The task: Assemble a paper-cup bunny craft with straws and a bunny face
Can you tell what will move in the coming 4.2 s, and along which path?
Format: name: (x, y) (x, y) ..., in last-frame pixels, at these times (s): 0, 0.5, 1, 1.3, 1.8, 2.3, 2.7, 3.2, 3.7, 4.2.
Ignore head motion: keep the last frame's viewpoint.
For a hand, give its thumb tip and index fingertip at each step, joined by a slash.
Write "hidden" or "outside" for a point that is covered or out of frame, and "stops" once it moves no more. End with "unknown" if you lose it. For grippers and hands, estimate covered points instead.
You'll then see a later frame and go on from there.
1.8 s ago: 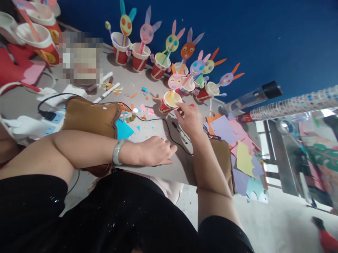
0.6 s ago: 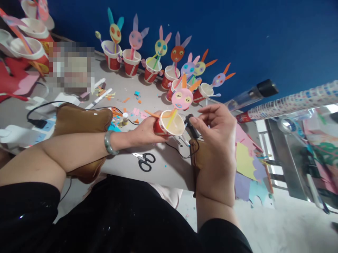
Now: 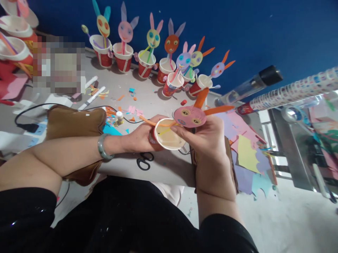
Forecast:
red paper cup bunny with pink face and orange ears: (169, 133) (167, 133) (166, 133) (165, 133) (165, 133) (167, 128) (168, 125) (162, 112) (163, 108) (165, 97)
left hand: (169, 151)/(172, 126) (169, 152)/(170, 126) (170, 150)/(169, 125) (170, 149)/(168, 129) (172, 149)/(170, 129) (166, 142)/(172, 133) (166, 142)/(169, 127) (167, 129)/(165, 108) (164, 125)/(161, 105) (157, 120)/(155, 105)
right hand: (171, 125)/(178, 124) (172, 127)/(173, 128) (171, 127)/(169, 123) (169, 128)/(168, 128) (166, 129)/(169, 133) (168, 125)/(173, 128) (168, 126)/(171, 124) (165, 121)/(180, 84) (158, 118)/(183, 82) (158, 104)/(177, 75)

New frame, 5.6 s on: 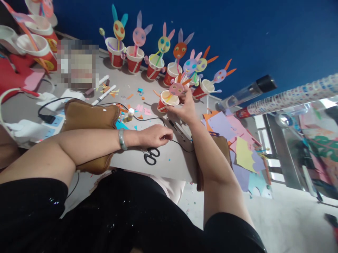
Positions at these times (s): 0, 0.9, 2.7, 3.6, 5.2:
red paper cup bunny with pink face and orange ears: (168, 100) (168, 100) (171, 101) (173, 106) (173, 116)
left hand: (165, 141)/(168, 142) (165, 142)/(168, 144) (163, 116)/(163, 108) (176, 121)/(176, 101) unknown
right hand: (163, 107)/(178, 82) (197, 103)/(197, 99) unknown

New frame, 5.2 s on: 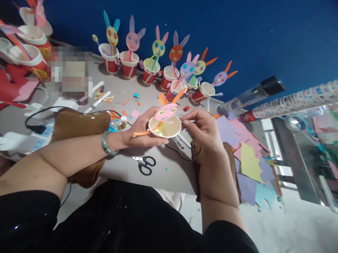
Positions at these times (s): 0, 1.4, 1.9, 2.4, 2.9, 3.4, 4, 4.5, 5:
red paper cup bunny with pink face and orange ears: (164, 126) (170, 129) (171, 106) (165, 105) stops
right hand: (179, 121)/(183, 122) (178, 143)/(176, 144) (175, 115)/(174, 116) (168, 113)/(168, 110) (172, 120)/(171, 113) (189, 124)/(189, 125) (189, 134)/(189, 134) (230, 131)/(245, 124) (195, 145)/(193, 142)

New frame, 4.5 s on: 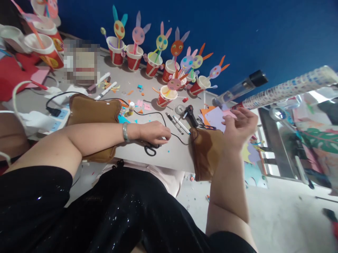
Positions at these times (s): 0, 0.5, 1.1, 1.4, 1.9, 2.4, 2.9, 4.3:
left hand: (166, 141)/(165, 141) (177, 120)/(171, 105) (141, 110)/(133, 89) (143, 107)/(133, 81) (153, 131)/(154, 129) (156, 129)/(158, 128) (156, 130)/(157, 128) (155, 124)/(156, 125)
right hand: (225, 116)/(237, 110) (195, 130)/(193, 128) (174, 137)/(171, 137) (167, 134)/(164, 133) (163, 125)/(162, 124) (163, 124)/(162, 125) (165, 120)/(164, 120) (166, 131)/(164, 129)

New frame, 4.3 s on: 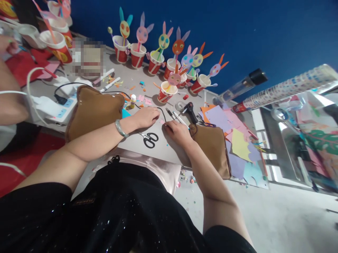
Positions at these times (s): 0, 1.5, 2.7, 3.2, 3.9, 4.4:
yellow glue stick: (132, 102) (132, 102) (132, 102) (132, 100) (168, 105) (171, 110)
small pink paper piece: (162, 122) (162, 121) (162, 115) hidden hidden hidden
left hand: (155, 118)/(156, 120) (155, 118)/(157, 120) (155, 120)/(157, 124) (156, 139)/(155, 143) (162, 138)/(163, 143) (163, 139)/(163, 128)
right hand: (165, 126)/(164, 125) (164, 124)/(162, 121) (162, 117)/(158, 116) (134, 106)/(134, 99) (165, 109)/(170, 107) (171, 113)/(170, 113)

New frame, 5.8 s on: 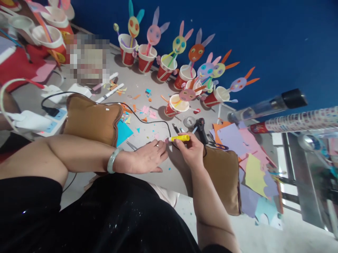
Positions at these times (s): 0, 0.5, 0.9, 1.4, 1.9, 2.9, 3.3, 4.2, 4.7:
yellow glue stick: (180, 138) (173, 140) stops
right hand: (176, 138)/(177, 135) (170, 141)/(169, 139) stops

